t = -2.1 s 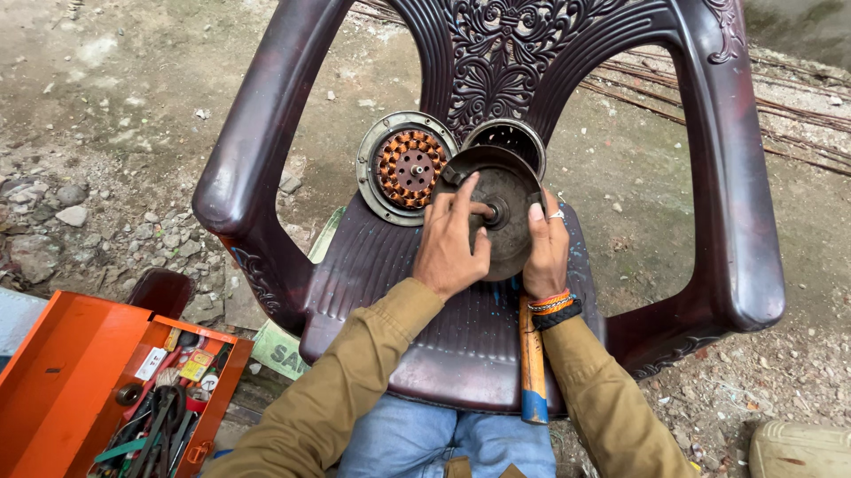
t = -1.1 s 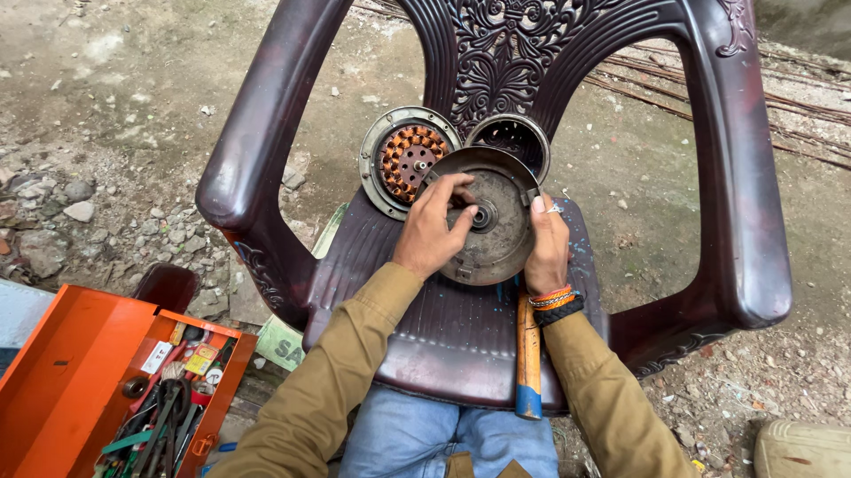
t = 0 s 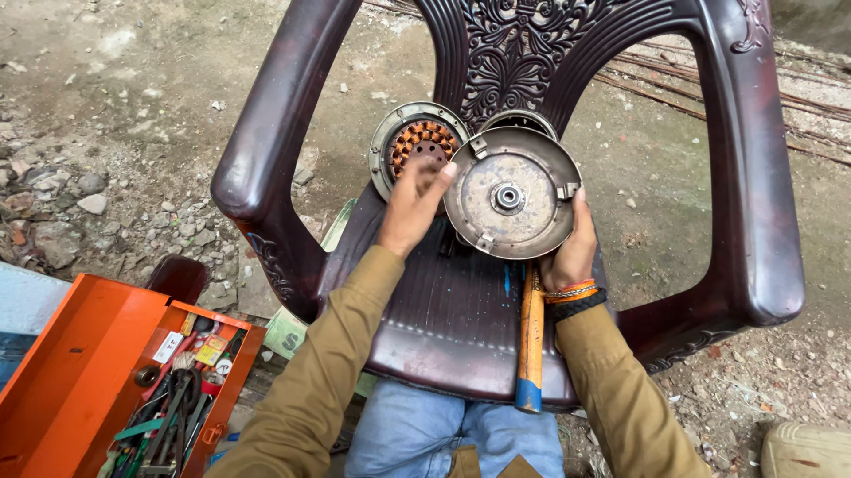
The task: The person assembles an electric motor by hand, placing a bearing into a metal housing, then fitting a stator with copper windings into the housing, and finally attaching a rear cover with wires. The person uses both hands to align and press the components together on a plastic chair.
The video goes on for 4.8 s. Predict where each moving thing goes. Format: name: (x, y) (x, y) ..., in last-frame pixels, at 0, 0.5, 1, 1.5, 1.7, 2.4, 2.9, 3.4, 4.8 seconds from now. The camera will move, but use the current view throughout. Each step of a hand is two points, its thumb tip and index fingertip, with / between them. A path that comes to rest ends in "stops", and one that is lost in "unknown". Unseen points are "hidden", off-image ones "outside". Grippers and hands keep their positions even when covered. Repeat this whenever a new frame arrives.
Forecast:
round metal motor cover with bearing: (512, 194) (434, 154) (426, 158) (410, 151) (408, 151) (413, 156) (415, 161) (455, 188) (467, 237)
small metal pin: hidden hidden hidden (482, 187) (483, 188) (485, 192) (487, 195) (529, 187) hidden
left hand: (448, 172)/(437, 164) (371, 157)/(393, 158) (357, 159)/(386, 157) (340, 162)/(364, 148) (342, 162)/(366, 151) (349, 163)/(375, 162) (354, 162)/(378, 161) (409, 169)/(421, 181) (388, 147)/(374, 145)
right hand: (584, 192)/(552, 177) (479, 230)/(491, 195) (487, 248)/(493, 210) (479, 190)/(481, 175) (471, 198)/(474, 186) (469, 209)/(477, 190) (492, 206)/(494, 201) (520, 188)/(540, 171) (479, 223)/(491, 212)

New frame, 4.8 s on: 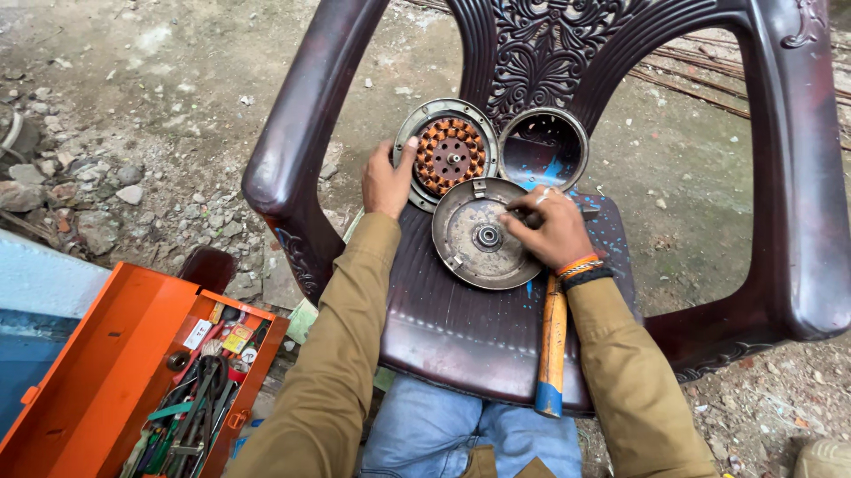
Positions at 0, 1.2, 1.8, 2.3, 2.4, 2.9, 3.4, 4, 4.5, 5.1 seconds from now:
round metal motor cover with bearing: (489, 234) (490, 233) (490, 233) (490, 233) (490, 233) (490, 233) (490, 233) (490, 233) (490, 237) (504, 179)
copper-wound stator in metal housing: (447, 155) (399, 143) (390, 138) (399, 141) (400, 141) stops
left hand: (411, 142)/(397, 140) (335, 148)/(357, 152) (336, 146)/(354, 139) (340, 145)/(358, 139) stops
right hand: (502, 220)/(514, 210) (523, 205)/(531, 191) (519, 212)/(528, 196) (512, 219)/(522, 202) (512, 219)/(522, 202) (509, 219)/(522, 203) (510, 221)/(526, 205) (510, 221)/(527, 204) (535, 212)/(531, 197) (557, 187)/(562, 172)

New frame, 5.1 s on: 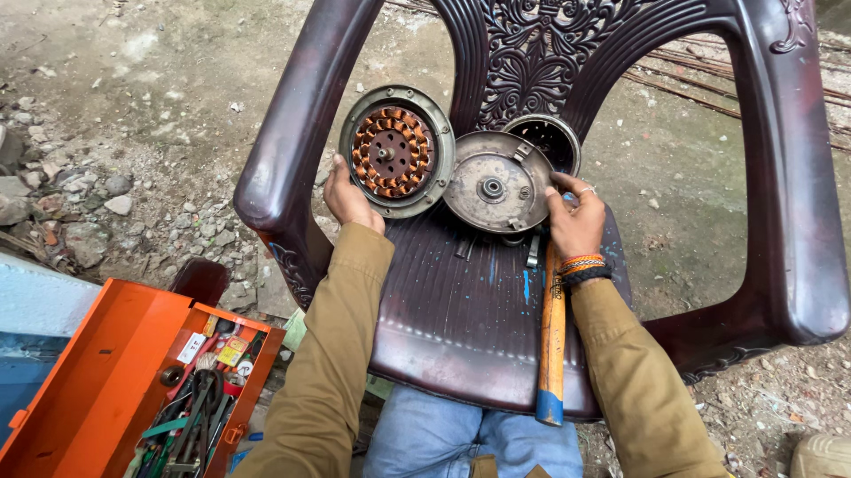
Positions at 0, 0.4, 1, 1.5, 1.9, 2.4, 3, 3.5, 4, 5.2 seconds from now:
round metal motor cover with bearing: (496, 183) (474, 198) hidden hidden hidden hidden (441, 206) stops
copper-wound stator in metal housing: (395, 151) (396, 152) (451, 173) (494, 170) (500, 167) (481, 173) (512, 189) (499, 185) (495, 188) (489, 184)
left hand: (334, 157)/(347, 152) (334, 157)/(354, 153) (382, 146)/(399, 156) (412, 152)/(425, 144) (421, 159)/(449, 155) (388, 156)/(461, 143) (445, 180)/(489, 174) (419, 170)/(477, 162) (419, 172)/(471, 160) (421, 174)/(465, 163)
right hand: (549, 190)/(554, 175) (521, 199)/(525, 183) (524, 193)/(530, 165) (549, 185)/(545, 171) (555, 184)/(549, 172) (529, 188)/(571, 145) (485, 190)/(558, 170) (476, 230)/(530, 127) (530, 175)/(564, 220) (467, 244)/(510, 140)

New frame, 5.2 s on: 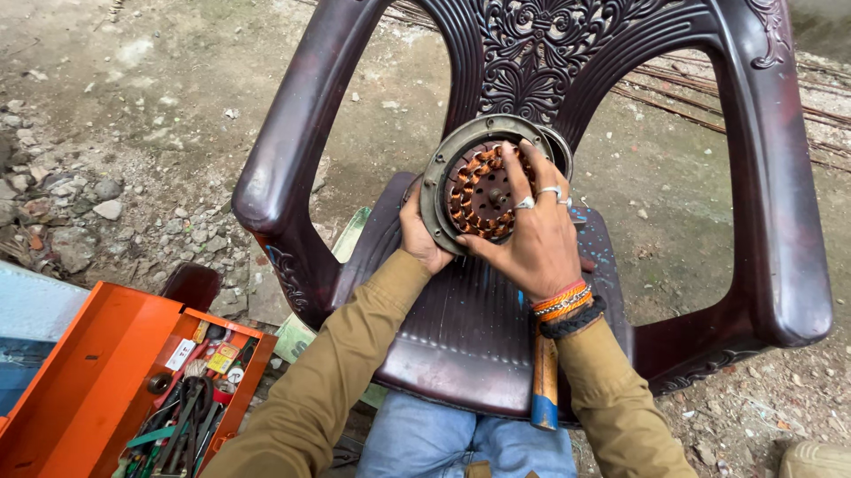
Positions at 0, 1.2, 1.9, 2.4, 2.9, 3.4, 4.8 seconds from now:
copper-wound stator in metal housing: (488, 186) (503, 179) (495, 182) (485, 179) (475, 174) (487, 183) (508, 181)
left hand: (421, 175)/(464, 166) (433, 204)/(491, 176) (425, 199)/(491, 174) (445, 193)/(488, 175) (406, 177)/(483, 163) (427, 175)/(478, 170) (495, 215)/(459, 156)
right hand: (465, 243)/(510, 142) (481, 234)/(528, 136) (548, 171)/(587, 176) (457, 224)/(528, 136) (514, 180)/(537, 157) (535, 190)/(546, 169) (511, 220)/(564, 166)

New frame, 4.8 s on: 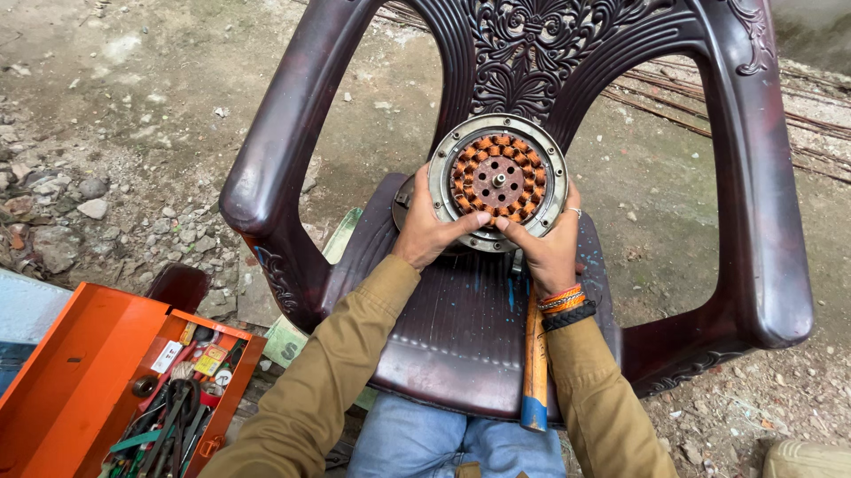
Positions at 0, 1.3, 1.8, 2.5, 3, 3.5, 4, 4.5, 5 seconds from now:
copper-wound stator in metal housing: (497, 182) (497, 181) (501, 183) (508, 194) (512, 202) (515, 207) (514, 211) (514, 215) (514, 218)
left hand: (484, 216)/(449, 157) (487, 223)/(444, 153) (489, 228)/(446, 149) (490, 236)/(456, 149) (489, 242)/(465, 151) (487, 245)/(470, 155) (485, 244)/(472, 154) (483, 241)/(471, 156) (483, 237)/(471, 159)
right hand: (500, 221)/(554, 167) (514, 217)/(554, 171) (544, 200)/(559, 179) (565, 190)/(563, 188) (564, 193)/(564, 191) (562, 189)/(559, 191) (565, 187)/(558, 195) (555, 189)/(560, 196) (543, 191)/(562, 191)

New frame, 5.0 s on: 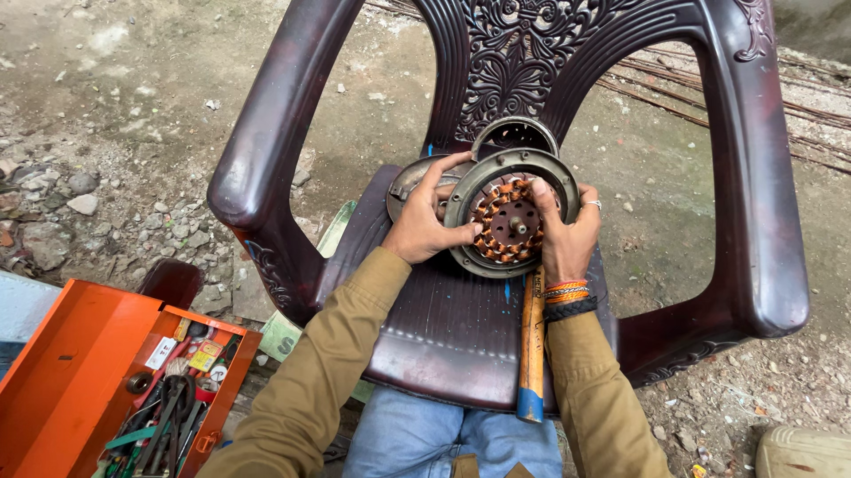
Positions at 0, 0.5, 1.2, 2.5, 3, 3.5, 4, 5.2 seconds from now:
copper-wound stator in metal housing: (512, 214) (511, 218) (508, 221) (478, 204) (479, 204) (455, 182) (453, 182) (459, 195)
metal rotor ring: (516, 155) (516, 155) (516, 155) (516, 155) (516, 155) (523, 162) (570, 124) (455, 194)
left hand: (480, 233)/(468, 154) (481, 228)/(469, 160) (479, 225)/(469, 169) (434, 175)/(443, 169) (411, 158)/(453, 163) (369, 155)/(413, 148) (369, 159)/(407, 157) (390, 158)/(432, 157)
right hand: (541, 186)/(560, 186) (523, 189)/(557, 183) (502, 196)/(562, 169) (551, 185)/(523, 186) (553, 181)/(524, 181) (547, 174)/(556, 166) (562, 169)/(583, 153) (442, 273)/(497, 146)

